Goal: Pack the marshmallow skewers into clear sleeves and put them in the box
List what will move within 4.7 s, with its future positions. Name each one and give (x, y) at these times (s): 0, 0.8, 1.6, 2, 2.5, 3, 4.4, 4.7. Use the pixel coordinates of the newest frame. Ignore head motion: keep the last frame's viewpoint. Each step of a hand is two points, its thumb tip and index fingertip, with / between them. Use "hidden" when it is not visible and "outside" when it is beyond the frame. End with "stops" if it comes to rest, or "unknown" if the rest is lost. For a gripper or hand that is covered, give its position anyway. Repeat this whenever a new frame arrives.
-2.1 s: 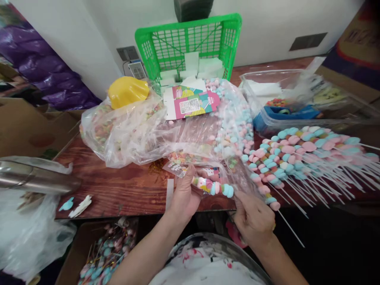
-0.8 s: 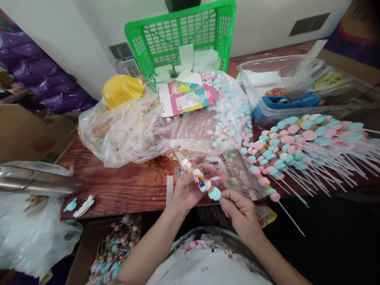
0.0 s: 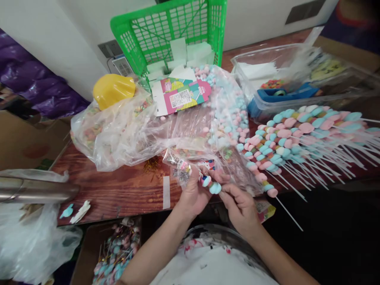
pastel marshmallow skewer: (205, 180) (205, 181) (206, 180) (204, 183) (205, 188) (206, 185) (208, 173) (200, 177)
clear printed sleeve: (185, 169) (185, 171) (189, 171) (187, 173) (189, 175) (193, 173) (201, 164) (187, 165)
left hand: (197, 166)/(209, 176) (198, 163)/(203, 174) (190, 160)/(200, 171) (192, 169)/(201, 177) (194, 177)/(198, 185) (211, 190)/(213, 187) (200, 170)/(210, 163) (192, 169)/(204, 162)
right hand: (223, 194)/(220, 199) (228, 194)/(220, 197) (231, 193)/(224, 196) (228, 195)/(223, 202) (227, 193)/(227, 201) (223, 200)/(218, 204) (223, 191)/(223, 202) (217, 195)/(218, 204)

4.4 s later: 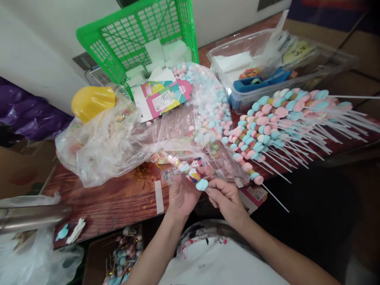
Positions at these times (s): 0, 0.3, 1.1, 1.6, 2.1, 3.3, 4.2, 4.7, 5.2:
pastel marshmallow skewer: (191, 173) (182, 178) (183, 177) (195, 171) (193, 177) (179, 183) (182, 182) (184, 179) (199, 166)
clear printed sleeve: (181, 165) (166, 169) (170, 171) (187, 165) (184, 172) (166, 175) (175, 178) (176, 175) (194, 160)
left hand: (179, 172)/(192, 163) (169, 173)/(185, 163) (174, 178)/(187, 175) (196, 185)/(201, 186) (193, 186)/(195, 195) (161, 162)/(173, 177) (163, 171)/(185, 165) (190, 171)/(194, 182) (197, 178)/(194, 178)
right hand: (207, 188)/(210, 198) (201, 193)/(205, 202) (208, 192)/(206, 197) (213, 188)/(210, 192) (211, 192)/(206, 195) (204, 198)/(208, 211) (204, 199)/(205, 210) (205, 197)/(209, 207) (212, 185)/(213, 198)

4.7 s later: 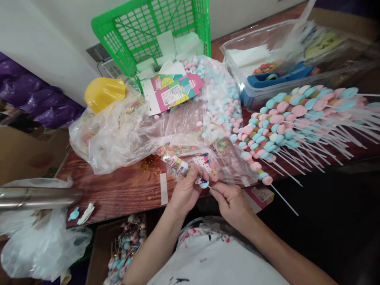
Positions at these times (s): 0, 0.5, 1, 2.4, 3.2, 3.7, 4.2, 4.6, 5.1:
pastel marshmallow skewer: (190, 173) (207, 161) (202, 165) (198, 168) (202, 162) (202, 166) (200, 171) (197, 174) (199, 170)
clear printed sleeve: (183, 168) (202, 155) (197, 158) (191, 163) (198, 157) (196, 161) (195, 167) (191, 172) (193, 167)
left hand: (198, 165)/(200, 176) (203, 173)/(201, 172) (202, 174)/(206, 179) (189, 176)/(196, 166) (198, 173)/(197, 173) (202, 181)/(205, 185) (199, 184)/(201, 192) (204, 189)/(207, 197) (212, 191)/(215, 197)
right hand: (210, 192)/(214, 202) (218, 181)/(219, 194) (213, 188)/(214, 198) (217, 188)/(215, 194) (215, 179)/(214, 189) (215, 184)/(215, 193) (215, 186)/(213, 192) (214, 189)/(211, 195) (219, 183)/(217, 188)

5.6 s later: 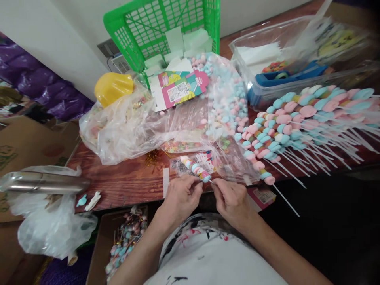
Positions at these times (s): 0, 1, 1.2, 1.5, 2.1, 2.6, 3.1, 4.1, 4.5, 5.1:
pastel marshmallow skewer: (197, 169) (196, 176) (190, 184) (182, 197) (191, 159) (187, 168) (192, 172) (184, 168) (172, 158) (190, 165)
clear printed sleeve: (192, 166) (192, 173) (185, 182) (176, 199) (190, 165) (185, 174) (192, 179) (183, 174) (173, 165) (188, 169)
left hand: (199, 184)/(202, 188) (212, 207)/(216, 215) (195, 205)/(203, 204) (184, 188)/(187, 191) (193, 143)/(192, 149) (185, 130)/(189, 136) (192, 148)/(194, 149) (185, 146)/(185, 150) (168, 137)/(171, 142) (193, 145)/(193, 146)
right hand: (216, 186)/(211, 187) (216, 192)/(208, 189) (216, 196)/(207, 194) (208, 195)/(199, 197) (194, 154)/(194, 146) (189, 146)/(195, 152) (194, 146)/(199, 153) (188, 155)/(195, 140) (179, 163)/(182, 156) (194, 150)/(192, 147)

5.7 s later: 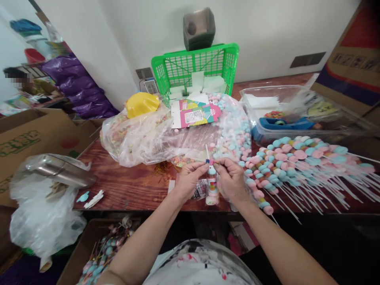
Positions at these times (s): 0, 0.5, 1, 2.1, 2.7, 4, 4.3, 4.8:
pastel marshmallow skewer: (212, 181) (210, 181) (210, 180) (210, 194) (194, 176) (185, 197) (193, 193) (181, 200)
clear printed sleeve: (212, 186) (209, 186) (209, 184) (209, 199) (195, 180) (181, 201) (190, 197) (179, 203)
left hand: (212, 166)/(213, 166) (216, 163)/(214, 164) (215, 163)/(214, 167) (216, 174)/(217, 177) (194, 160)/(198, 163) (199, 185)/(202, 190) (203, 190)/(202, 195) (195, 190)/(195, 195)
right hand: (215, 165)/(213, 167) (214, 163)/(213, 163) (215, 164)/(216, 169) (213, 167)/(214, 172) (209, 173)/(206, 171) (207, 179)/(202, 183) (206, 178)/(207, 185) (202, 189)/(192, 183)

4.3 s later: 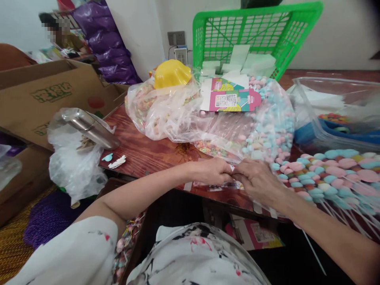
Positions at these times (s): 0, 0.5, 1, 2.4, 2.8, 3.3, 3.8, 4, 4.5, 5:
pastel marshmallow skewer: (218, 182) (207, 186) (195, 193) (169, 173) (184, 171) (211, 174) (229, 185) (231, 187) (228, 188) (241, 183)
clear printed sleeve: (215, 184) (203, 188) (192, 195) (169, 178) (183, 175) (210, 178) (227, 188) (228, 190) (226, 191) (239, 184)
gold twist tie: hidden hidden hidden hidden (216, 165) (246, 168) (241, 165) (241, 169) (239, 173) (252, 176)
left hand: (232, 182)/(231, 187) (225, 180)/(223, 185) (217, 187)/(214, 193) (171, 158)/(173, 158) (187, 155)/(189, 156) (220, 157)/(219, 159) (245, 172)/(242, 176) (246, 176)/(242, 180) (245, 176)/(240, 183) (260, 182)/(258, 192)
right hand: (237, 171)/(235, 177) (232, 180)/(223, 172) (223, 185)/(217, 189) (206, 152)/(203, 150) (218, 170)/(218, 170) (253, 181)/(251, 174) (251, 177)/(242, 169) (249, 178)/(239, 167) (248, 181)/(244, 169) (256, 184)/(256, 192)

